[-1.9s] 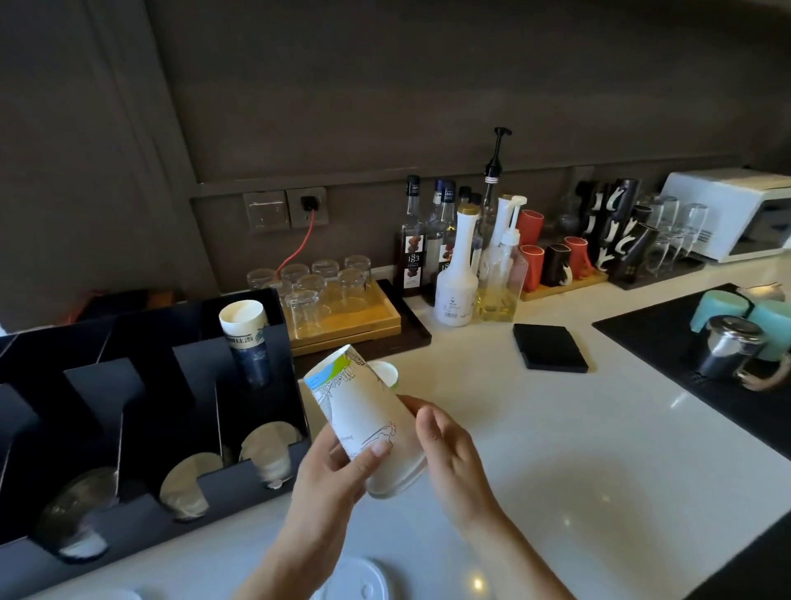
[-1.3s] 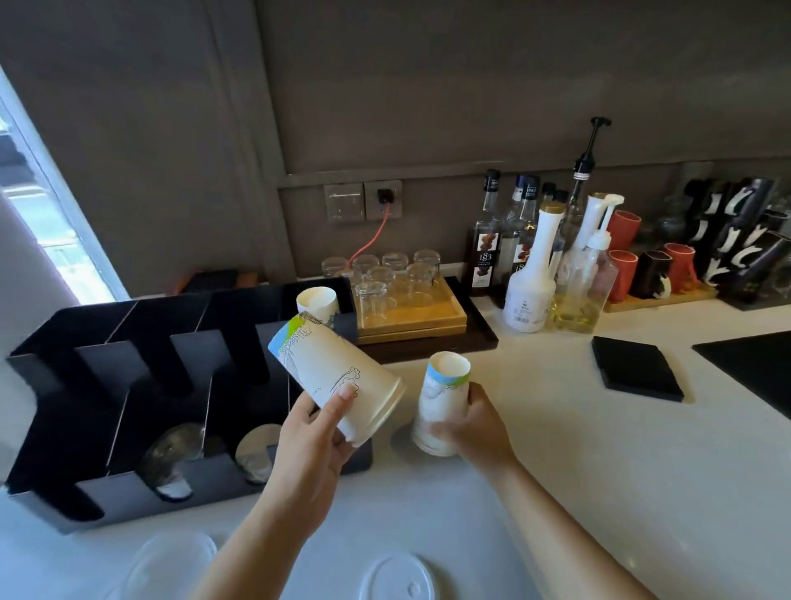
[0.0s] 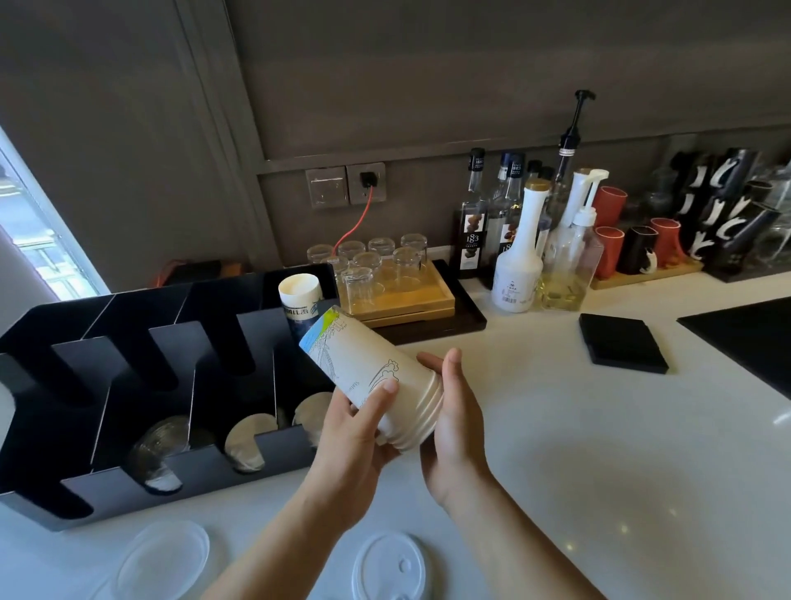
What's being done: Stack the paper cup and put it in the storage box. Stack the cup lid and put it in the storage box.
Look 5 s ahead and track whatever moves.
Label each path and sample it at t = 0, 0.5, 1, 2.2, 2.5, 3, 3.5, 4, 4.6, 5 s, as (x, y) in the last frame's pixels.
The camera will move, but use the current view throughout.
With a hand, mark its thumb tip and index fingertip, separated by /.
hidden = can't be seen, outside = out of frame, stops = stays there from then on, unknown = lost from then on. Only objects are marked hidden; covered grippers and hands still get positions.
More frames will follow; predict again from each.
white paper cup stack with blue base: (368, 375) (369, 341) (323, 345) (220, 282) (228, 290) (236, 310) (237, 344) stops
left hand: (398, 383)/(392, 367) (382, 393)/(347, 331) (216, 337)/(211, 286) (138, 349)/(125, 333) (158, 339)/(120, 350) (165, 338)/(117, 349) (167, 338)/(120, 347) (166, 340)/(124, 346) (119, 535)/(117, 497) outside/(163, 518)
right hand: (447, 348)/(412, 357) (390, 334)/(412, 252) (325, 344)/(342, 303) (208, 268)/(201, 225) (208, 280)/(201, 240) (204, 301)/(195, 256) (187, 289)/(198, 266) (190, 306)/(193, 286) (258, 455)/(255, 437) (375, 593)/(361, 496)

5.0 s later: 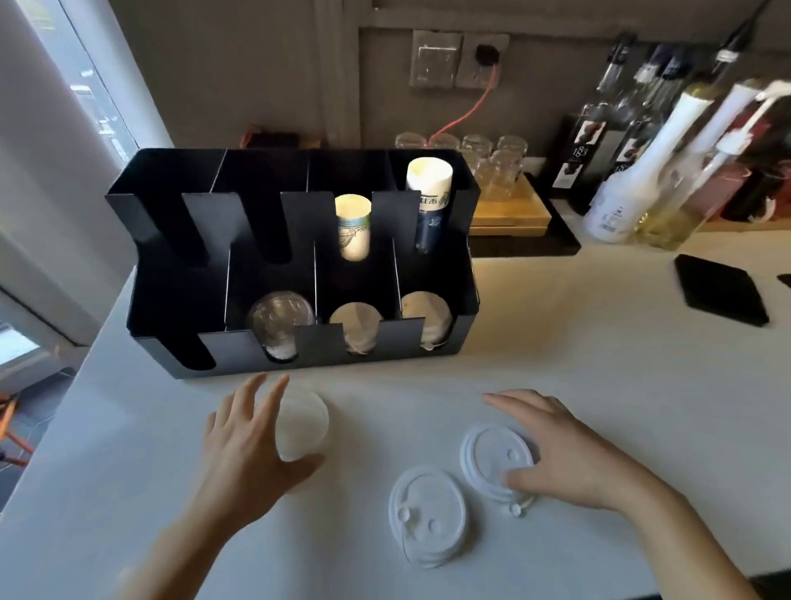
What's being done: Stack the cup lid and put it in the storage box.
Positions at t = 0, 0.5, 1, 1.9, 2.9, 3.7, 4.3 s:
translucent plastic cup lid: (300, 422) (300, 407) (383, 398) (366, 399) (407, 353) (472, 240) (429, 277)
white plastic cup lid: (497, 461) (505, 426) (411, 332) (363, 369) (409, 334) (459, 233) (420, 271)
left hand: (324, 465)/(285, 383) (326, 438)/(289, 365) (406, 439)/(367, 331) (382, 426)/(354, 329) (388, 353)/(389, 320) (183, 406)/(176, 396) (184, 414)/(191, 404)
right hand: (501, 474)/(479, 393) (490, 461)/(498, 377) (418, 353)/(434, 295) (393, 363)/(386, 332) (401, 346)/(419, 285) (431, 254)/(445, 176) (429, 306)/(403, 247)

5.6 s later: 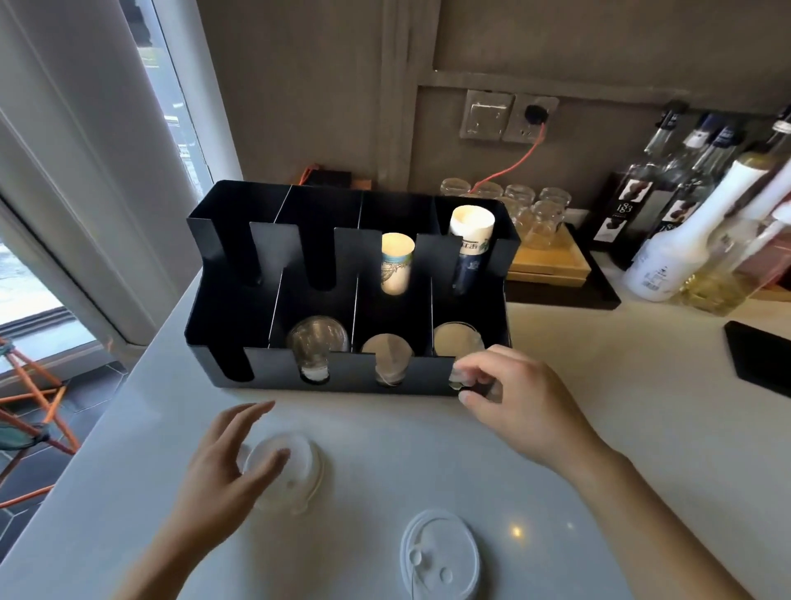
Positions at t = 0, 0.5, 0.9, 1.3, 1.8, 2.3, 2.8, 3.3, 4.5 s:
white plastic cup lid: (285, 471) (285, 471) (310, 474) (369, 489) (399, 461) (402, 442) (408, 427) (400, 407) (372, 310)
white plastic cup lid: (440, 555) (440, 555) (439, 576) (457, 496) (446, 457) (435, 444) (418, 429) (403, 407) (387, 310)
left hand: (287, 452)/(276, 405) (314, 485)/(291, 418) (323, 488)/(302, 418) (395, 521)/(367, 420) (419, 493)/(392, 391) (409, 448)/(425, 370) (406, 413)/(430, 381) (392, 382)/(393, 354) (312, 450)/(305, 423)
right hand: (465, 394)/(455, 370) (424, 527)/(425, 464) outside/(420, 493) (435, 532)/(461, 428) (440, 477)/(434, 411) (456, 494)/(413, 379) (436, 465)/(393, 377) (414, 465)/(403, 350) (385, 342)/(384, 276)

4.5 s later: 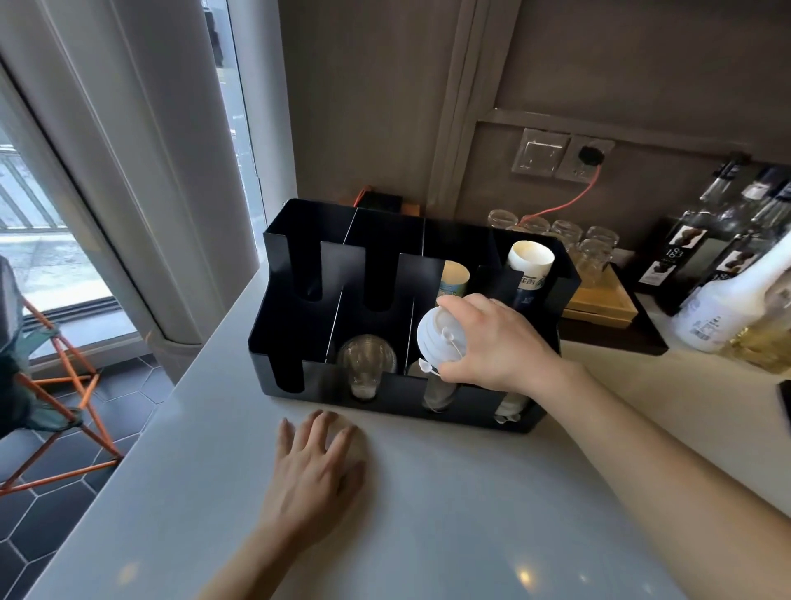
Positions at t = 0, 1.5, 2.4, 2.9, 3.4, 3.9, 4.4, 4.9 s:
white plastic cup lid: (510, 406) (510, 406) (503, 376) stops
white plastic cup lid: (442, 336) (434, 373) stops
left hand: (355, 469)/(348, 440) (360, 454)/(344, 436) stops
right hand: (442, 369)/(442, 303) (533, 347)/(520, 335) (495, 404)/(505, 369) (507, 398)/(505, 371) (514, 401)/(503, 365) (502, 388)/(508, 365) stops

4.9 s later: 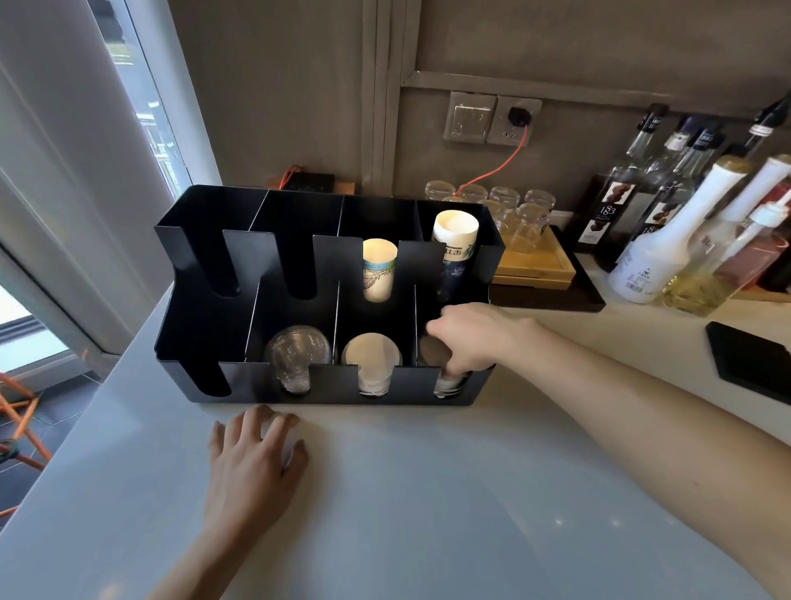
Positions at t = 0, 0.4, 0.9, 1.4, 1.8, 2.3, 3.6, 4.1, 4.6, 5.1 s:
white plastic cup lid: (436, 354) (442, 353) (438, 355) (436, 355) (436, 355) (444, 355) (440, 358) (438, 358) (432, 372) (432, 372)
left hand: (296, 451)/(287, 435) (296, 450)/(287, 434) (296, 451)/(288, 435) (298, 450)/(288, 437) (297, 450)/(288, 437) (297, 450)/(288, 436) (295, 451)/(287, 437) (296, 449)/(289, 434) (295, 448)/(289, 432) (272, 452)/(275, 429)
right hand: (445, 366)/(443, 339) (452, 329)/(448, 333) (451, 364)/(449, 346) (441, 370)/(440, 344) (439, 377)/(443, 346) (449, 348)/(425, 315) (449, 354)/(445, 354) (447, 377)/(446, 354) (430, 326)/(413, 294) (379, 366)/(379, 343)

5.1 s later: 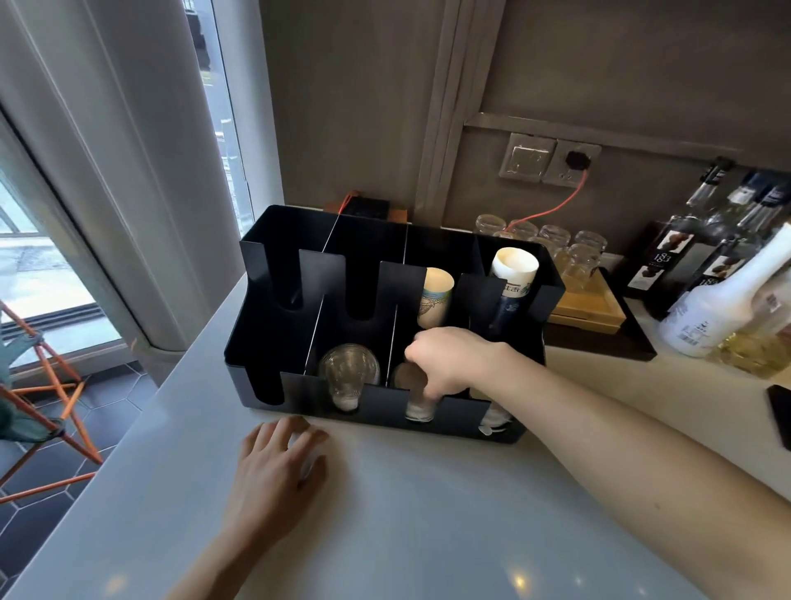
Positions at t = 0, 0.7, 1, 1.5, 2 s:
right hand: (427, 392)/(428, 370) (411, 409)/(421, 372) (427, 408)/(417, 374) stops

